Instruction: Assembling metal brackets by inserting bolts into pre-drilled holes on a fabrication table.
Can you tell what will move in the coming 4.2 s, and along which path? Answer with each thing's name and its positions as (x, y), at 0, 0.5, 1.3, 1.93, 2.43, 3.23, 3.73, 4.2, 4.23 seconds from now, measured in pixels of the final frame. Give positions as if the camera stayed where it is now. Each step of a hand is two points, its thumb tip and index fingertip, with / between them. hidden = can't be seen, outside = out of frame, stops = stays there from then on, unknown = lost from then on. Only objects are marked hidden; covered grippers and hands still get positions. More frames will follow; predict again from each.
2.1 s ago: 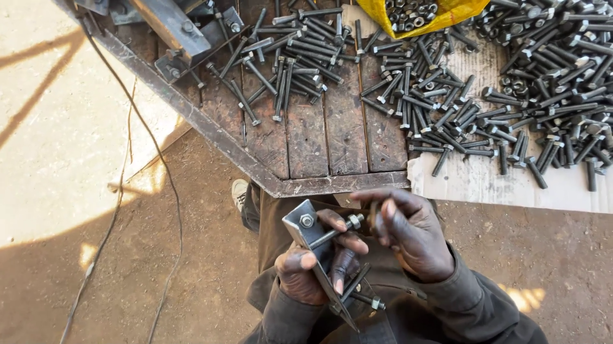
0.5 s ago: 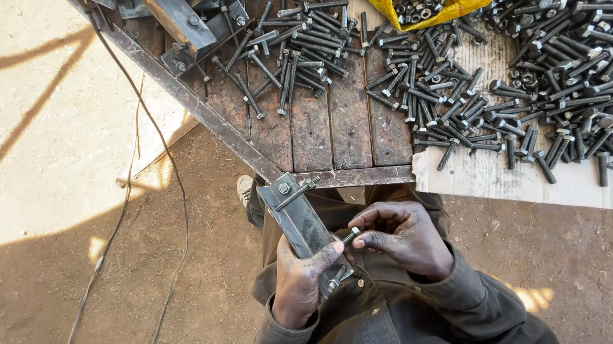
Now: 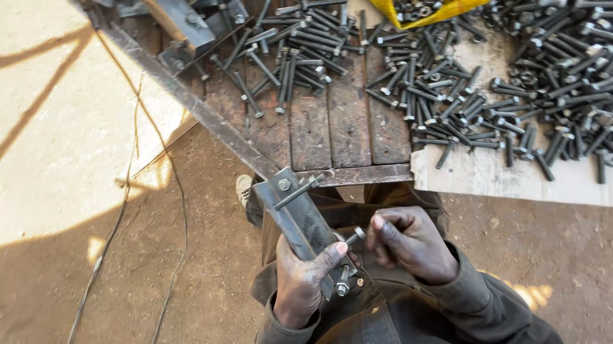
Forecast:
assembled steel bracket with bolts: (302, 229) (302, 230) (306, 227) hidden outside outside outside outside outside
left hand: (349, 243)/(344, 245) (348, 244)/(339, 242) (348, 240)/(334, 236) outside outside outside outside outside outside
right hand: (374, 219)/(370, 249) (377, 215)/(356, 223) (368, 221)/(348, 218) (373, 203)/(375, 229) (383, 202)/(383, 228) (395, 207)/(393, 229) (397, 208)/(396, 231) (411, 208)/(405, 226) (410, 209)/(405, 227)

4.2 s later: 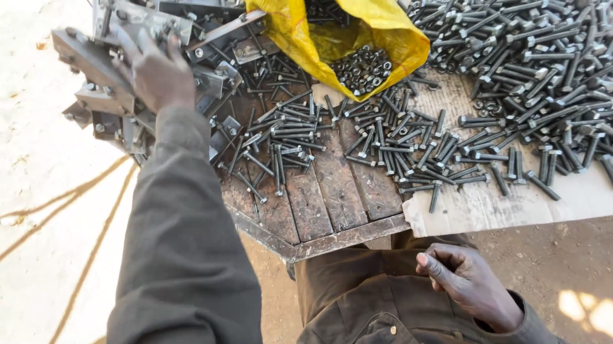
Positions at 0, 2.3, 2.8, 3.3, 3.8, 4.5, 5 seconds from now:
stack of steel angle brackets: hidden outside outside (355, 203) (334, 211) (340, 210) (340, 210)
drilled steel angle bracket: hidden hidden hidden hidden hidden (340, 264) (361, 304)
left hand: (170, 39)/(135, 27) (331, 228)/(323, 223) (340, 223)/(332, 214) (307, 268)/(299, 253) (331, 248)/(330, 249) (325, 271)/(337, 269) (347, 293)/(364, 287)
right hand: (420, 258)/(422, 277) outside (612, 120)/(607, 73) (362, 236)/(368, 172) (375, 233)/(364, 184) (396, 269)/(403, 228) (420, 185)/(437, 157)

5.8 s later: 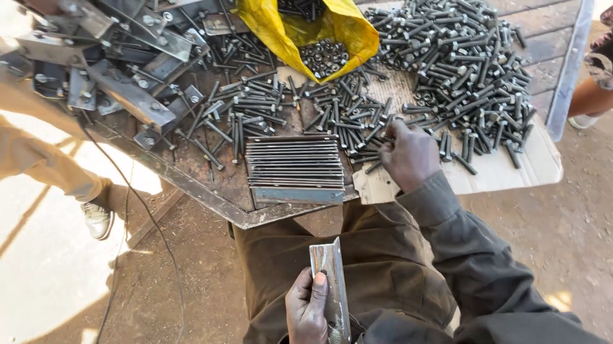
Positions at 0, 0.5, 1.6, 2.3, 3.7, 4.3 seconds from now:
drilled steel angle bracket: (330, 291) (329, 281) (348, 276) (322, 272) (300, 277) (298, 278)
dark hex bolt: hidden (406, 130) (361, 235) (304, 233) (281, 242) (289, 241)
dark hex bolt: hidden hidden (386, 233) (376, 230) (334, 311) (321, 312)
left hand: (321, 275)/(332, 278) (317, 260)/(331, 259) (334, 257)/(349, 250) (317, 258)/(311, 245) (296, 258)/(291, 255) (305, 257)/(278, 249)
right hand: (385, 144)/(388, 137) (406, 133)/(410, 117) (382, 242)/(373, 225) (378, 231)/(380, 229) (432, 104)/(433, 113) (407, 113)/(416, 112)

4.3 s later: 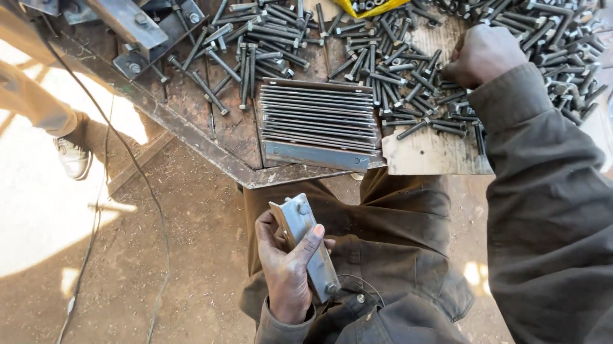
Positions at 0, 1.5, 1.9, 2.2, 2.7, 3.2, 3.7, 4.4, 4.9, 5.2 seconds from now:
drilled steel angle bracket: (307, 248) (313, 272) (332, 273) (343, 278) (343, 270) (348, 273) (344, 274) (334, 250) (278, 265) (303, 248)
dark hex bolt: (301, 207) (315, 241) (345, 254) (360, 270) (358, 263) (358, 277) (359, 274) (288, 244) (249, 228) (293, 209)
dark hex bolt: (331, 288) hidden hidden hidden hidden hidden hidden hidden (299, 293) (311, 273)
steel hex nut: hidden (403, 156) (356, 239) (369, 253) (372, 246) (372, 252) (371, 257) (343, 226) (258, 217) (302, 203)
left hand: (318, 227)/(287, 214) (313, 258)/(323, 232) (333, 295)/(342, 258) (350, 312)/(361, 273) (352, 300)/(360, 267) (361, 305)/(367, 267) (354, 310)/(352, 279) (372, 279)/(337, 224) (277, 254)/(272, 242) (306, 265)/(306, 242)
right hand: (447, 72)/(457, 72) (411, 159)/(406, 147) (357, 248)/(347, 234) (364, 239)/(390, 259) (377, 247)/(361, 244) (375, 252)/(375, 258) (400, 229)/(399, 264) (385, 222)/(380, 216) (354, 255)/(358, 247) (343, 265)/(354, 257)

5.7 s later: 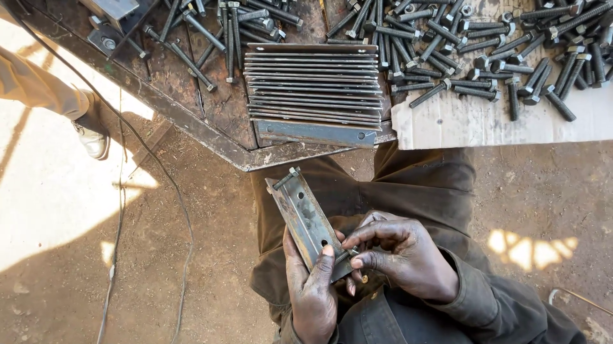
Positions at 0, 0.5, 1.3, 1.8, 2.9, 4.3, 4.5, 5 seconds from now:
drilled steel angle bracket: (308, 226) (306, 219) (320, 210) (308, 207) (313, 208) (318, 210) (323, 213) (315, 210)
dark hex bolt: (284, 180) (280, 173) (304, 169) (284, 165) (290, 161) (293, 160) (299, 162) (290, 161)
dark hex bolt: (341, 257) (344, 266) (350, 266) (347, 258) (351, 262) (351, 262) (354, 265) (347, 262)
steel hex nut: (293, 172) (292, 165) (324, 165) (301, 159) (305, 153) (307, 153) (314, 156) (304, 155)
steel hex nut: (354, 251) (357, 260) (363, 262) (359, 253) (363, 256) (363, 259) (366, 264) (357, 261)
left hand: (327, 248)/(297, 218) (324, 251)/(286, 218) (329, 245)/(296, 202) (322, 237)/(288, 203) (327, 239)/(294, 202) (331, 237)/(309, 198) (334, 239)/(314, 198) (329, 239)/(311, 202)
right hand: (352, 261)/(345, 249) (347, 277)/(356, 259) (357, 250)/(372, 280) (357, 262)/(353, 249) (360, 268)/(361, 253) (387, 247)/(376, 250) (380, 252)/(396, 267) (373, 279)/(355, 232)

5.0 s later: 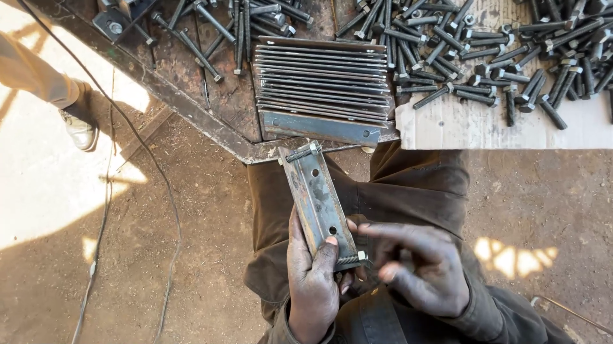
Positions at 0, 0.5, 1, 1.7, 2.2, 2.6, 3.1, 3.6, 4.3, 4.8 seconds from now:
drilled steel angle bracket: (319, 205) (322, 207) (315, 204) (308, 202) (233, 167) (196, 87) (207, 91) stops
rust-streaked steel angle bracket: hidden hidden hidden hidden hidden hidden (319, 125) (331, 197) (339, 216) (353, 225)
dark hex bolt: (299, 154) (301, 161) (291, 158) (285, 155) (184, 122) (161, 51) (173, 51) stops
dark hex bolt: (349, 259) (358, 261) (353, 261) (346, 258) (287, 206) (238, 119) stops
steel hex nut: (313, 148) (318, 159) (310, 152) (302, 147) (204, 112) (173, 41) (179, 42) (184, 43) stops
steel hex nut: (362, 256) (371, 256) (364, 256) (355, 254) (292, 196) (239, 112) (243, 114) (249, 116) stops
dark hex bolt: hidden hidden hidden hidden hidden hidden hidden hidden (547, 2) (391, 182)
left hand: (333, 234)/(315, 198) (337, 238)/(303, 199) (330, 238)/(294, 200) (325, 235)/(288, 199) (266, 188)/(212, 161) (206, 92)/(173, 84) (310, 112)/(316, 128) (316, 201)/(323, 186) (329, 207)/(342, 195) (342, 209)/(353, 188)
right hand: (379, 273)/(360, 228) (378, 283)/(373, 234) (385, 238)/(380, 226) (361, 258)/(366, 228) (374, 237)/(371, 225) (377, 234)/(374, 227) (383, 230)/(381, 225) (582, 2)/outside (546, 17)/outside (381, 189)/(376, 176)

